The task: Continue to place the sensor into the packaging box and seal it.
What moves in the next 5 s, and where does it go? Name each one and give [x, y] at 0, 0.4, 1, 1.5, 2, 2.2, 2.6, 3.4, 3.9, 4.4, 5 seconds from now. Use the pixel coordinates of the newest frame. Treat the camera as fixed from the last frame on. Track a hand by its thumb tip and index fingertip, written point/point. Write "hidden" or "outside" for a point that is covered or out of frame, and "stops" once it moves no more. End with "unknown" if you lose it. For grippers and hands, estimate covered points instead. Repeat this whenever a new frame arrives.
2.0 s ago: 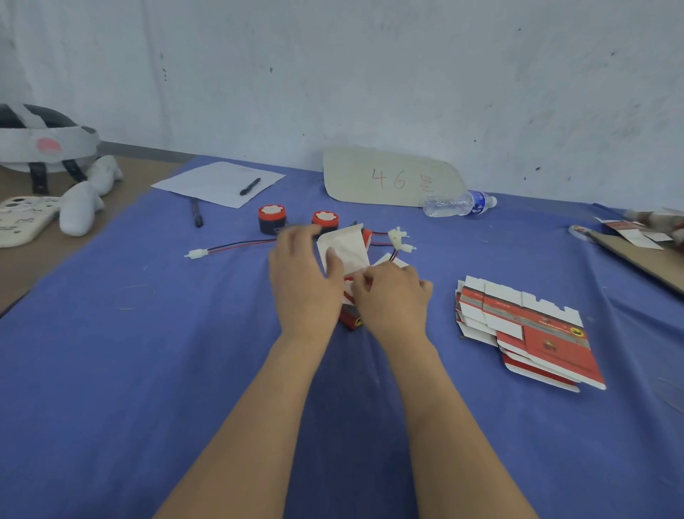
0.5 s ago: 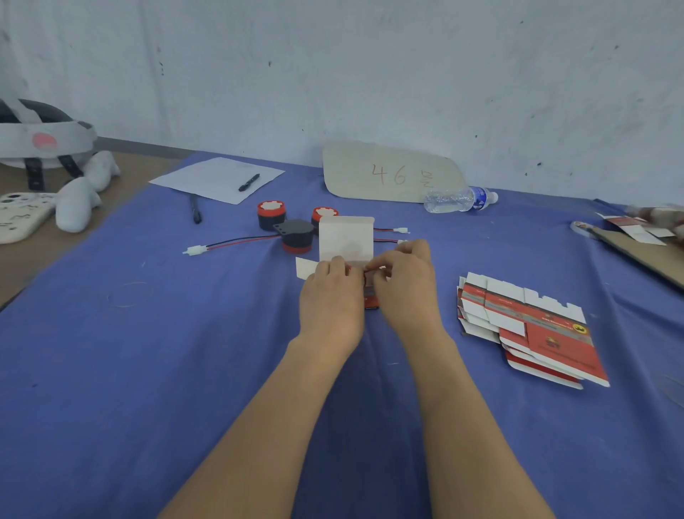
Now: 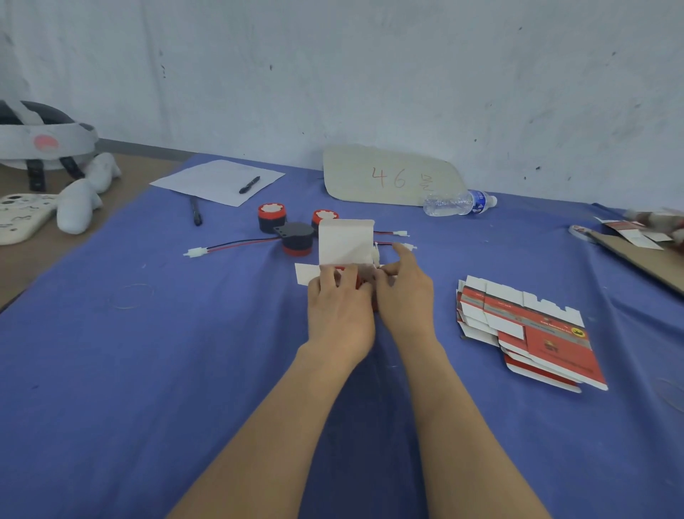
red and white packaging box: [349, 275] [350, 274] [351, 274] [356, 279] [351, 286] [351, 286] [346, 292] [352, 289] [355, 286] [352, 284] [353, 280]
left hand: [365, 291]/[371, 273] [361, 288]/[369, 272] [364, 294]/[367, 264] [361, 279]/[360, 272] [336, 252]/[353, 253] [331, 279]/[325, 240] [322, 274]/[331, 264] [343, 277]/[344, 261] [328, 268]/[349, 260] [327, 272]/[336, 262] [334, 268]/[336, 252]
right hand: [381, 269]/[388, 243] [381, 270]/[364, 254] [380, 280]/[364, 282] [375, 262]/[362, 274] [370, 281]/[396, 240] [371, 285]/[390, 232] [356, 287]/[350, 265] [370, 284]/[359, 266] [375, 275]/[378, 261] [371, 273]/[359, 271] [371, 274]/[366, 259]

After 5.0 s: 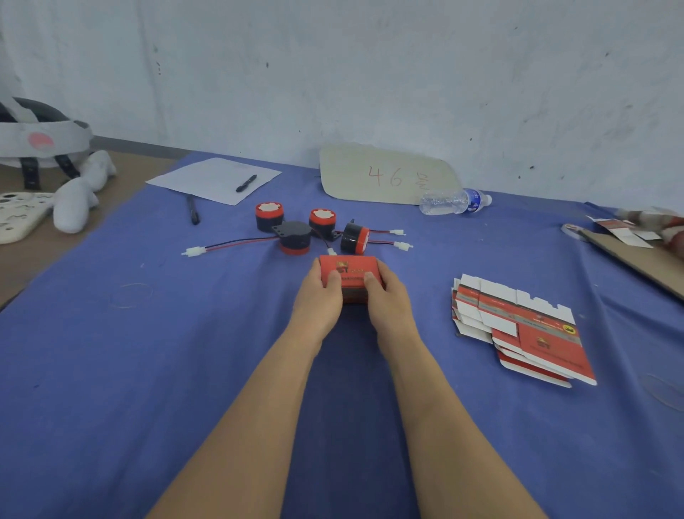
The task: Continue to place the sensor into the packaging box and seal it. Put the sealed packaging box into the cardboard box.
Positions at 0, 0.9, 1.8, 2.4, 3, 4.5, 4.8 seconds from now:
red and white packaging box: [525, 326] [525, 326] [510, 320] [514, 325] [503, 317] [346, 263] [353, 268]

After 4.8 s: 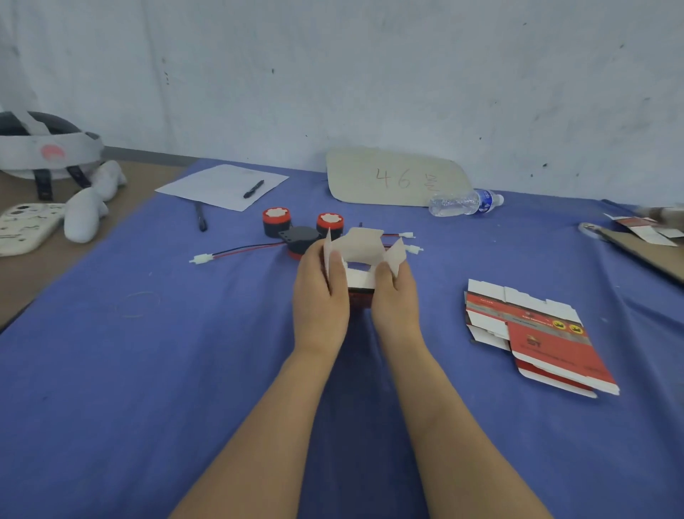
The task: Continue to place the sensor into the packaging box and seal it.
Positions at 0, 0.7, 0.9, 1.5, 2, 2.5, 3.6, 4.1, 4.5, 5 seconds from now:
red and white packaging box: [361, 273] [367, 270] [364, 271] [359, 279] [361, 280] [344, 283] [348, 255] [352, 267] [342, 267] [358, 262]
left hand: [332, 249]/[336, 241] [343, 242]/[351, 227] [347, 264]/[344, 238] [329, 251]/[354, 236] [322, 248]/[338, 227] [293, 235]/[319, 227] [298, 237]/[312, 226] [344, 249]/[333, 257] [319, 277]/[325, 256] [362, 229]/[358, 235]
right hand: [383, 265]/[373, 252] [380, 269]/[374, 247] [377, 271]/[369, 246] [358, 269]/[361, 253] [354, 262]/[360, 254] [345, 267]/[341, 257] [346, 264]/[360, 255] [328, 300]/[318, 300] [397, 243]/[384, 241] [369, 265]/[349, 279]

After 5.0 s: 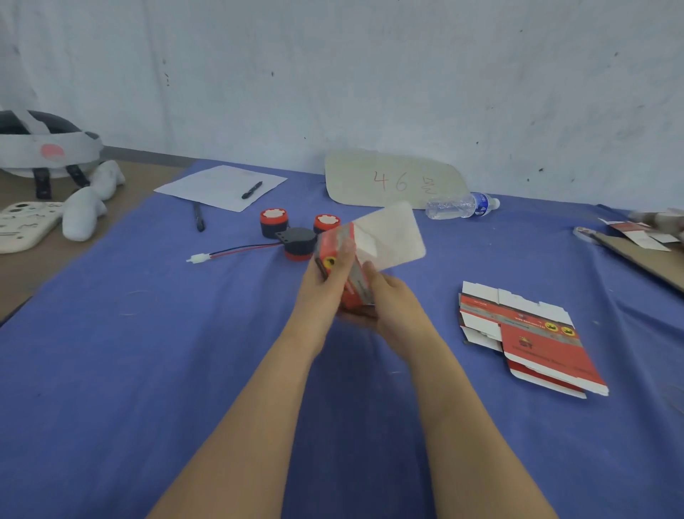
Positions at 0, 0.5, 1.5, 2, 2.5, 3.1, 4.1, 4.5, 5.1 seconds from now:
red and white packaging box: [353, 262] [341, 266] [359, 286] [353, 292] [351, 295] [322, 254] [343, 278] [373, 302] [363, 297]
round red and black wired sensor: [299, 243] [299, 243] [299, 243] [299, 243] [296, 238] hidden [333, 286] [356, 301] [349, 293]
left hand: [356, 230]/[353, 236] [332, 237]/[340, 246] [337, 261]/[328, 282] [309, 288]/[312, 311] [264, 276]/[254, 263] [424, 222]/[421, 237] [342, 279]/[329, 269] [368, 291]/[356, 269] [356, 283]/[337, 266]
right hand: [364, 266]/[344, 280] [395, 250]/[374, 253] [395, 259]/[375, 287] [385, 268]/[386, 312] [382, 273]/[388, 270] [355, 255]/[366, 233] [361, 274]/[367, 288] [412, 255]/[408, 262] [411, 291]/[399, 288]

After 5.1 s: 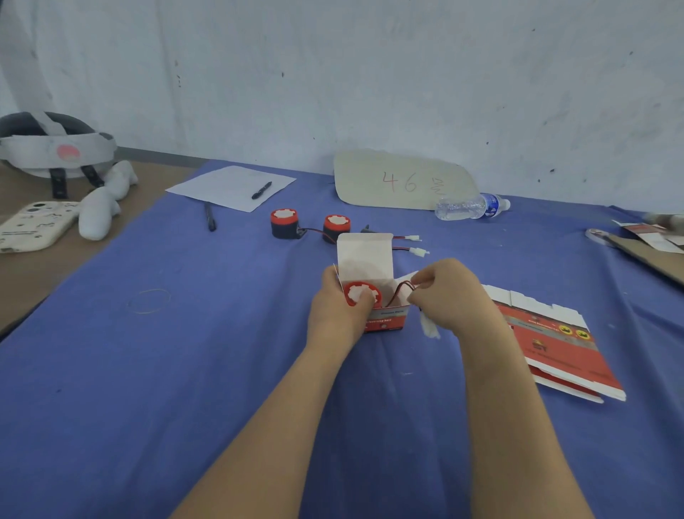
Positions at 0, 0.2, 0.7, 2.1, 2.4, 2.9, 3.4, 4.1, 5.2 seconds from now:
left hand: [367, 284]/[348, 267] [366, 285]/[350, 270] [366, 285]/[351, 270] [368, 283]/[353, 269] [368, 281]/[356, 268] [368, 284]/[352, 270] [367, 286]/[336, 255] [357, 287]/[347, 259] [370, 288]/[375, 280]
right hand: [423, 293]/[411, 289] [414, 276]/[394, 274] [378, 283]/[388, 278] [397, 282]/[388, 279] [384, 278]/[380, 277] [397, 271]/[387, 272] [387, 279]/[383, 292] [391, 277]/[413, 254] [376, 307]/[376, 275]

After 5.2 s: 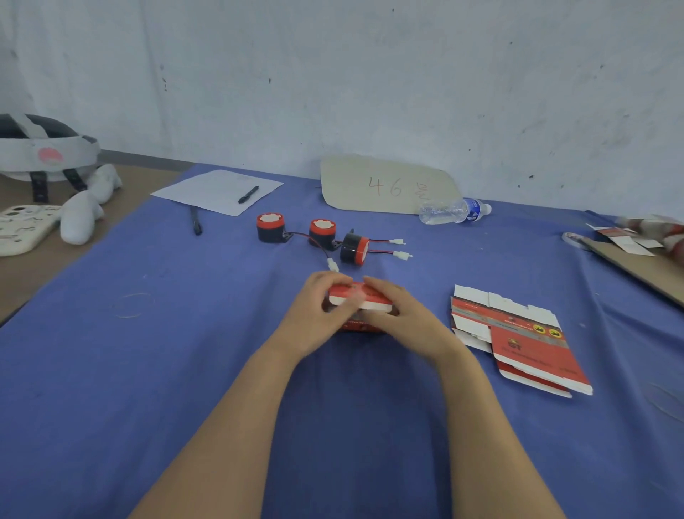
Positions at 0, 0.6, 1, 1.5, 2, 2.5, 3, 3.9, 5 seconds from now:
left hand: [353, 290]/[358, 283] [358, 287]/[352, 274] [343, 286]/[354, 270] [343, 283]/[327, 259] [347, 281]/[335, 264] [342, 281]/[333, 262] [364, 291]/[357, 273] [352, 287]/[355, 270] [348, 282]/[351, 270]
right hand: [359, 309]/[359, 278] [373, 288]/[370, 273] [380, 281]/[368, 272] [380, 284]/[379, 272] [371, 300]/[364, 272] [372, 300]/[358, 282] [373, 296]/[357, 281] [372, 311]/[355, 283] [378, 292]/[372, 280]

